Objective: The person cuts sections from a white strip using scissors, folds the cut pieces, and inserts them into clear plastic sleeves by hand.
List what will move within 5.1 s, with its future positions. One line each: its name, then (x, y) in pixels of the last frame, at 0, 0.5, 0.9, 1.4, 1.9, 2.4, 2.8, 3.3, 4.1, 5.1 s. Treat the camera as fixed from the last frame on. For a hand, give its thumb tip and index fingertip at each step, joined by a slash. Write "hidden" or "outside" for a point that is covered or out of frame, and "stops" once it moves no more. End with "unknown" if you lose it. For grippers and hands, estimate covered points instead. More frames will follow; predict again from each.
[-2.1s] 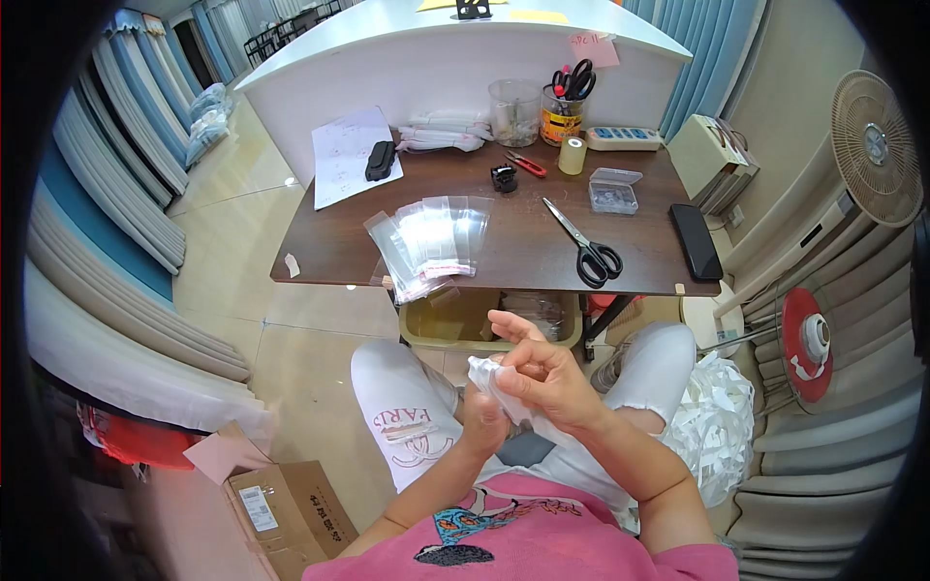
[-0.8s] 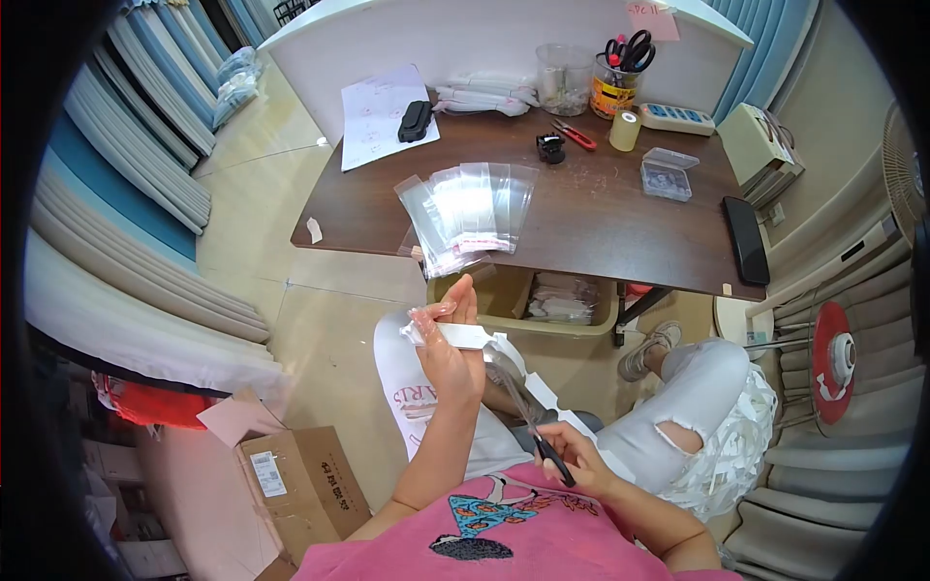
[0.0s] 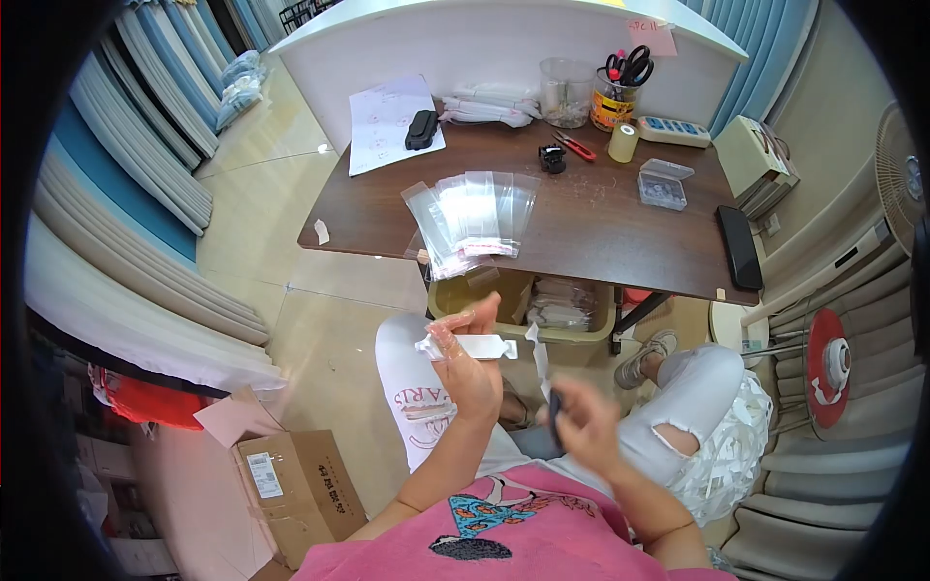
large black-handled scissors: (554, 398) (610, 240) stops
bundle of white strip pieces: (471, 346) (509, 351) (524, 330) (526, 346) (509, 340) (560, 327) (563, 335) (555, 296) (547, 356) (508, 328)
clear plastic sleeve: hidden hidden hidden hidden hidden hidden (503, 213) (546, 268) (496, 304) (508, 327)
left hand: (432, 329)/(465, 320) (478, 325)/(513, 294) (521, 337)/(521, 322) (507, 332)/(521, 328) (495, 336)/(494, 328) (511, 336)/(537, 323) (495, 234)/(491, 229) (525, 335)/(516, 297) (518, 341)/(531, 334) (545, 355)/(558, 356)
right hand: (555, 415)/(559, 385) (536, 347)/(533, 347) (548, 353)/(552, 347) (573, 382)/(558, 375) (552, 354)/(545, 342) (561, 327)/(556, 323) (569, 331)/(563, 328) (561, 285)/(552, 290) (556, 354)/(548, 350) (564, 352)/(561, 343)

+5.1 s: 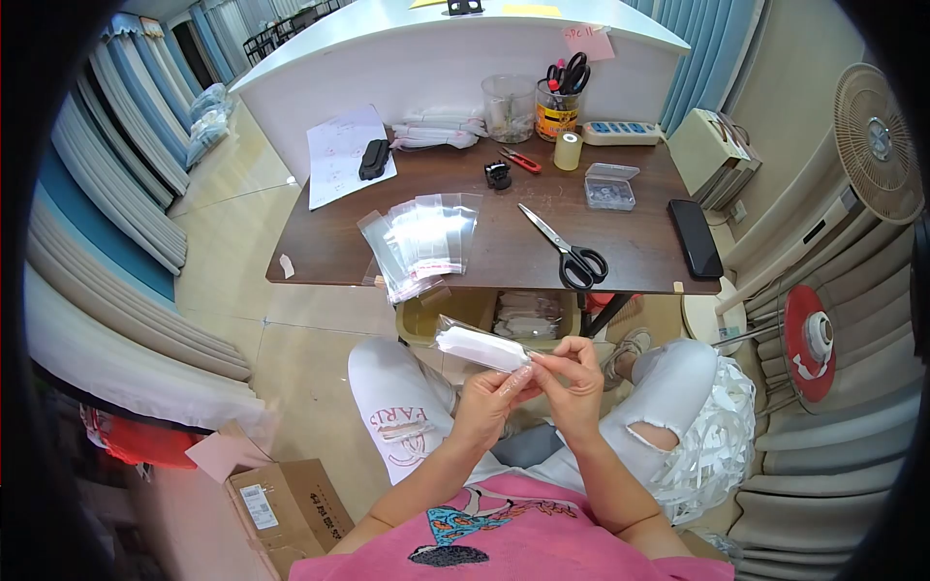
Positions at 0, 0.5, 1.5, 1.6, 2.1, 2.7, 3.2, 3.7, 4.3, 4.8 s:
long white notched strip: (569, 443) (569, 443) (563, 413) (566, 403) (547, 367) (488, 387) (493, 395) (492, 405) (506, 411) (513, 425)
bundle of white strip pieces: (482, 347) (544, 349) hidden hidden hidden hidden hidden hidden hidden hidden
clear plastic sleeve: (482, 346) (544, 349) hidden hidden hidden hidden hidden hidden hidden hidden
left hand: (522, 371)/(535, 371) (549, 398)/(558, 396) (530, 419)/(542, 399) (523, 415)/(531, 401) (510, 395)/(515, 389) (477, 347)/(484, 317) (478, 343)/(500, 330) (412, 326)/(439, 321) (406, 345)/(443, 352) (458, 368)/(494, 371)
right hand: (541, 366)/(537, 357) (569, 356)/(565, 358) (605, 410)/(598, 417) (610, 389)/(603, 394) (578, 369)/(572, 371) (527, 410)/(526, 412) (514, 395)/(513, 389) (553, 419)/(548, 422) (555, 410)/(546, 408) (539, 374)/(508, 361)

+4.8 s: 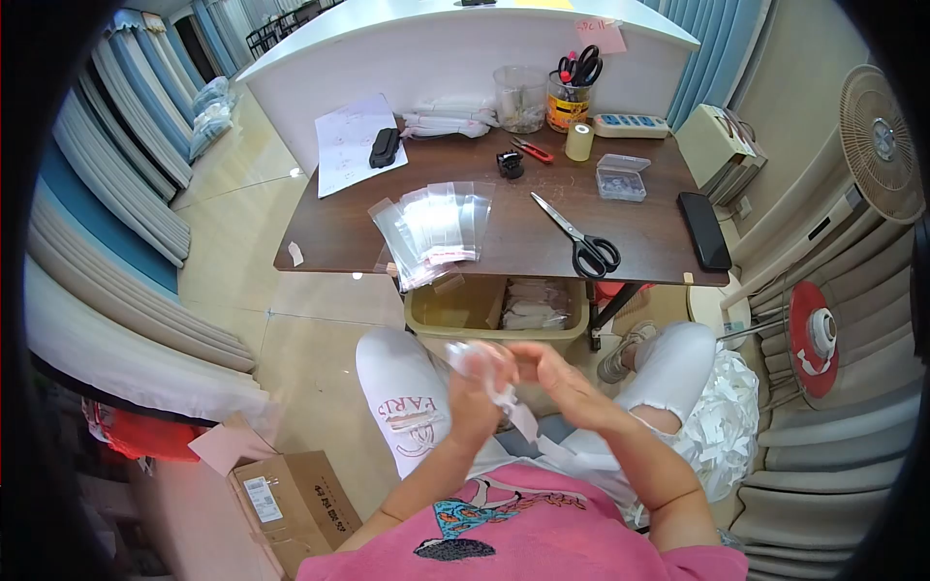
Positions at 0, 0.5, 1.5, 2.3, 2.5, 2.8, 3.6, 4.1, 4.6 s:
large black-handled scissors: (577, 237) (577, 237) (578, 239) (521, 427) (499, 426) (490, 419) (571, 243) stops
long white notched strip: (520, 417) (538, 420) (488, 409) (518, 396) (542, 372) (511, 400) (564, 433) stops
bundle of white strip pieces: hidden hidden (344, 318) (428, 351) (438, 353) (447, 355) (479, 359) (502, 347) (509, 367)
left hand: (463, 360)/(499, 363) (520, 395)/(540, 373) (323, 300)/(360, 309) (382, 334)/(417, 331) (393, 340)/(427, 330) (401, 347)/(435, 333) (456, 339)/(478, 300) (496, 384)/(521, 325) (483, 349)/(501, 347)
right hand: (545, 366)/(514, 354) (520, 387)/(512, 379) (601, 266)/(603, 250) (530, 473)/(521, 429) (509, 469)/(502, 424) (502, 464)/(496, 422) (497, 373)/(497, 370) (519, 357)/(519, 360) (555, 397)/(549, 386)

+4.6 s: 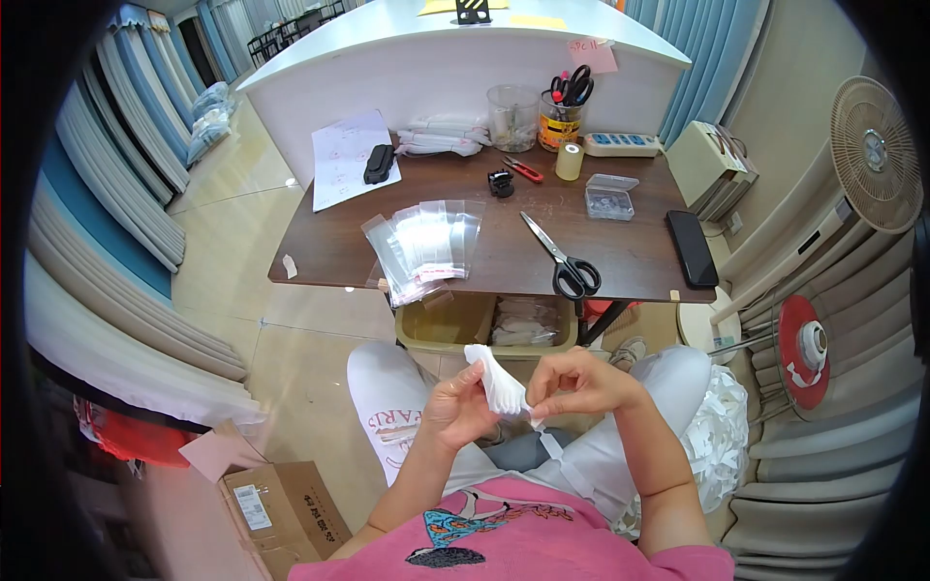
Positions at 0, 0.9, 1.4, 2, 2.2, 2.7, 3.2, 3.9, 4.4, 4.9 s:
bundle of white strip pieces: (498, 382) (483, 368) (491, 347) (542, 308) (531, 303) (524, 304) (528, 353) (515, 366) (490, 350) (488, 348)
clear plastic sleeve: hidden hidden hidden (470, 247) (470, 246) (522, 292) (448, 327) (461, 320) (467, 338) (466, 339)
left hand: (473, 364)/(490, 362) (468, 360)/(466, 355) (492, 356)/(486, 341) (475, 270)/(472, 263) (473, 268)/(471, 262) (510, 366)/(501, 327) (466, 342)/(477, 339) (506, 373)/(512, 370) (508, 372)/(513, 366) (502, 368)/(512, 360)
right hand: (544, 412)/(538, 401) (525, 393)/(515, 350) (511, 363)/(509, 356) (551, 311)/(542, 312) (542, 306)/(532, 305) (535, 302)/(529, 309) (548, 376)/(552, 367) (530, 372)/(522, 371) (537, 369)/(537, 351) (536, 370)/(541, 349)

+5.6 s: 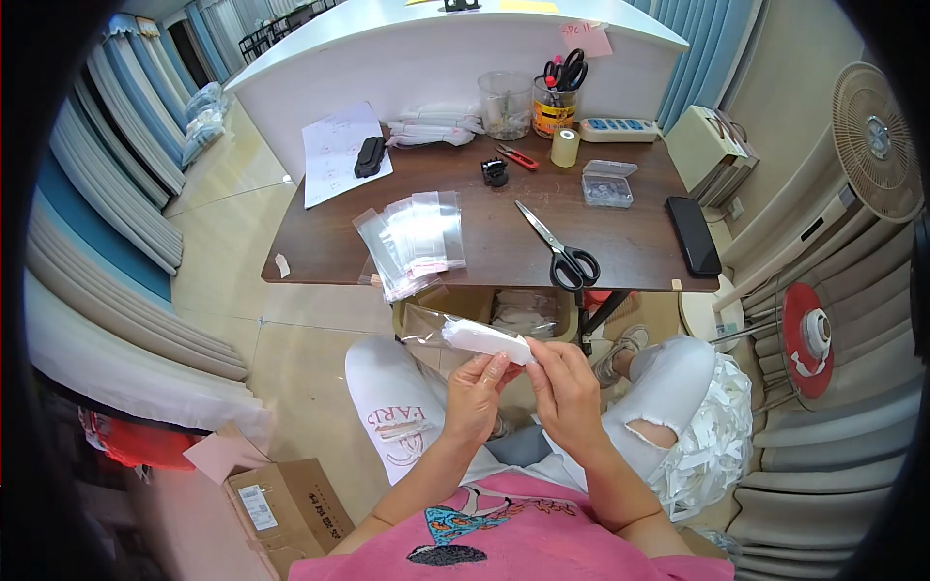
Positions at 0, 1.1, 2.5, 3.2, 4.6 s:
long white notched strip: (554, 443) (554, 443) (562, 416) (510, 395) (512, 405)
left hand: (500, 358)/(511, 351) (505, 362)/(516, 359) (549, 438)/(564, 402) (460, 321)/(474, 304) (422, 343)/(453, 335)
right hand: (537, 367)/(535, 344) (533, 363)/(532, 352) (583, 428)/(577, 431) (537, 416)/(530, 413) (573, 424)/(569, 430)

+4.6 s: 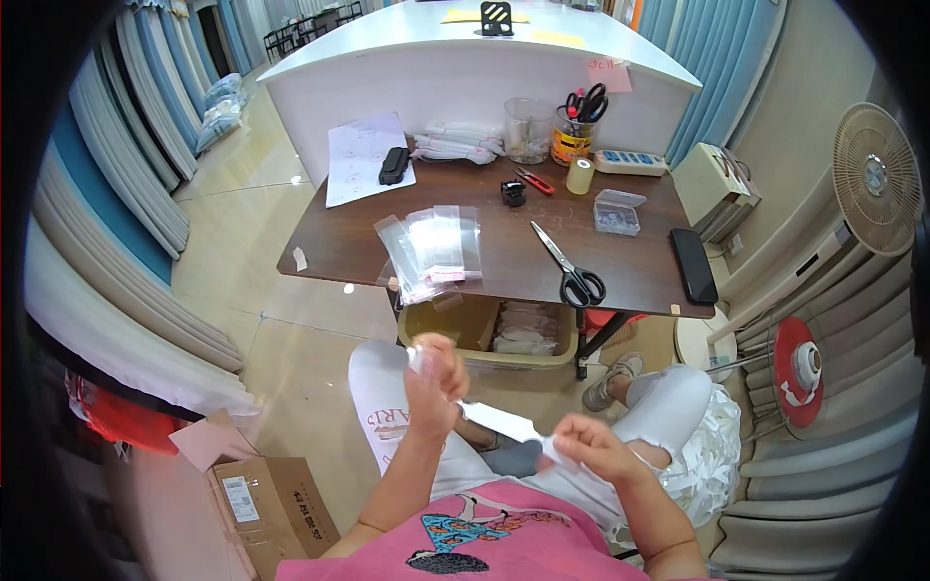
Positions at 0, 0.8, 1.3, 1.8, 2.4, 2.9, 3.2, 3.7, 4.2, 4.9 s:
large black-handled scissors: (567, 267) (567, 267) (567, 267) (565, 270) (510, 470) (484, 441) (549, 384) (578, 269) stops
long white notched strip: (501, 421) (520, 413) (520, 417) (459, 404) (524, 419) (540, 440) (542, 419) (542, 419) (542, 419) hidden
bundle of white strip pieces: hidden hidden hidden (304, 328) (423, 372) (442, 378) (446, 379) (488, 385) (499, 372) (481, 382)
left hand: (418, 351)/(449, 347) (526, 394)/(536, 379) (476, 387)/(494, 379) (283, 302)/(305, 310) (381, 346)/(410, 353) (401, 367)/(430, 366) (401, 357)/(428, 363) (464, 360)/(495, 351) (480, 371)/(479, 375) (459, 365)/(474, 362)
right hand: (561, 444)/(556, 450) (530, 414)/(519, 403) (554, 431)/(554, 429) (579, 301)/(585, 277) (528, 507)/(510, 475) (492, 490)/(484, 448) (559, 403)/(559, 374) (511, 388)/(512, 382) (524, 392)/(530, 385) (517, 404)/(513, 395)

